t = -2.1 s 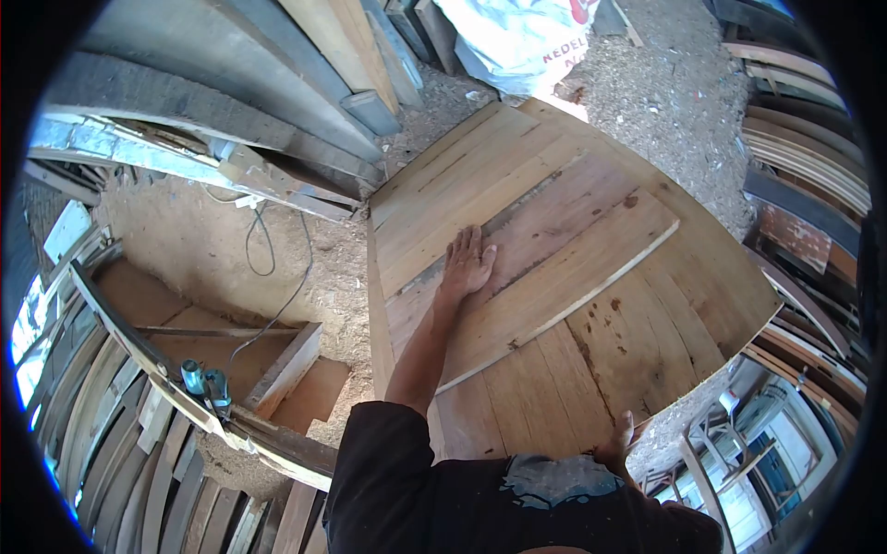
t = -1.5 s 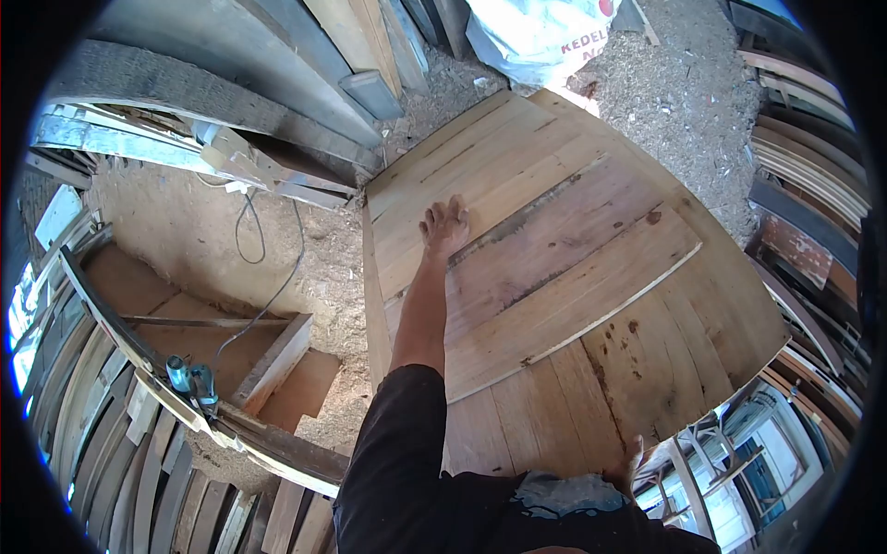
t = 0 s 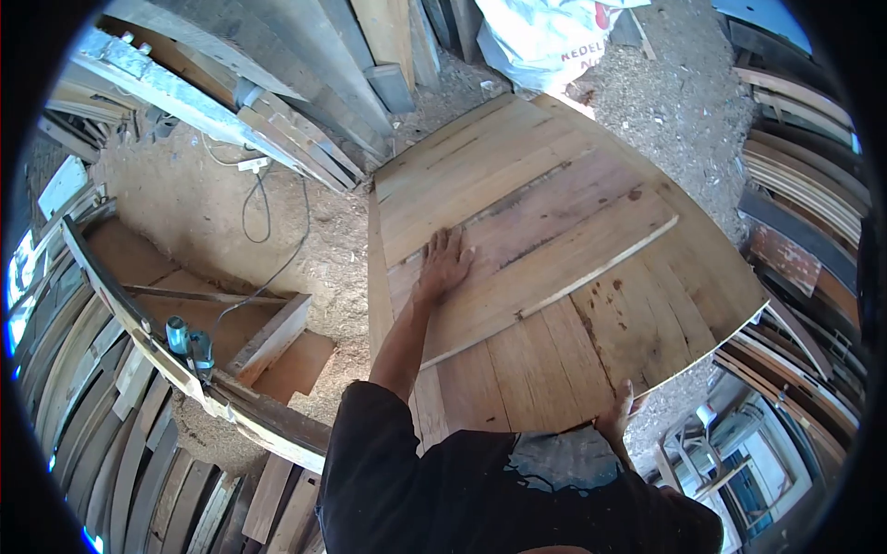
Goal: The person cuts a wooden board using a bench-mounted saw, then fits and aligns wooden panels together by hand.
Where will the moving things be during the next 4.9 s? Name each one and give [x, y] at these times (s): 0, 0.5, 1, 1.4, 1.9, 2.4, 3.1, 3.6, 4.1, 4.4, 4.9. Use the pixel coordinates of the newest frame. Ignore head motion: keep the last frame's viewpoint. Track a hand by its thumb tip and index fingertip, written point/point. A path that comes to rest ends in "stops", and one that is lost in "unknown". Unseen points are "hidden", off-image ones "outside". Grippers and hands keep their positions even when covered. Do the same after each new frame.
small wooden plank panel: [504, 227] [514, 219] [525, 207] [556, 213] [491, 139] [490, 127] [616, 379] hidden hidden hidden hidden
large wooden plank panel: [577, 321] [575, 321] [569, 305] [550, 290] [523, 237] [532, 216] [493, 160] [434, 85] [441, 60] [477, 44] [389, 79]
left hand: [472, 251]/[456, 229] [496, 289]/[480, 249] [524, 324]/[523, 274] [526, 323]/[537, 281] [415, 179]/[392, 120] [376, 182]/[337, 106] [560, 440]/[563, 402] [463, 279]/[455, 157] unknown
right hand: [623, 384]/[631, 368] [626, 383]/[631, 365] [622, 381]/[634, 363] [624, 382]/[636, 360] [632, 391]/[646, 363] [651, 420]/[670, 393] [636, 381]/[659, 319] [607, 283]/[605, 270] [618, 310]/[609, 314] [619, 345]/[605, 350] [621, 382]/[610, 381]

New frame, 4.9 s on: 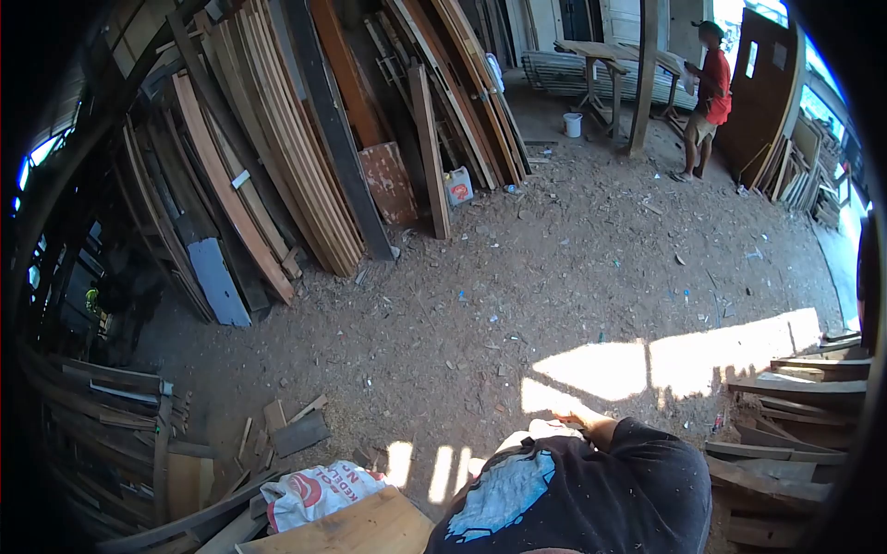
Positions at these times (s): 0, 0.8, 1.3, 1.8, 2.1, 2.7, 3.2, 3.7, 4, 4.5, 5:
left hand: [477, 473]/[471, 464] [453, 494]/[455, 499] [341, 484]/[345, 485] [425, 502]/[436, 502] [413, 466]/[419, 461] [444, 470]/[446, 462] [497, 486]/[493, 477] [500, 502]/[499, 495] [509, 544]/[508, 536] outside outside
right hand: [550, 413]/[556, 419] [456, 382]/[463, 387] [386, 407]/[396, 408] [330, 403]/[335, 400] [310, 425]/[312, 422] [372, 502]/[373, 496] [397, 521]/[395, 511] [425, 548]/[417, 544] outside outside outside

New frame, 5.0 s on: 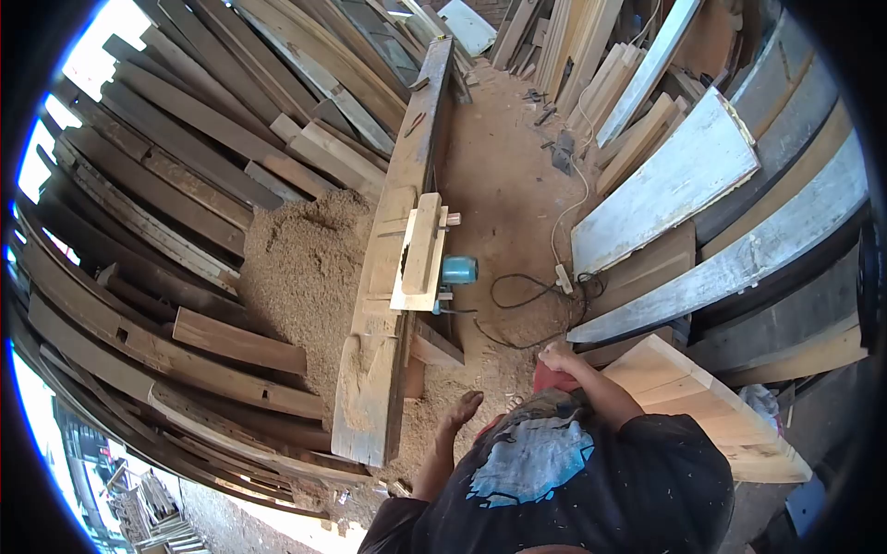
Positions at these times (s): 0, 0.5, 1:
left hand: [482, 395]/[481, 393] [506, 320]/[510, 321] [516, 225]/[513, 229]
right hand: [538, 354]/[546, 361] [556, 294]/[564, 301] [593, 271]/[596, 281]

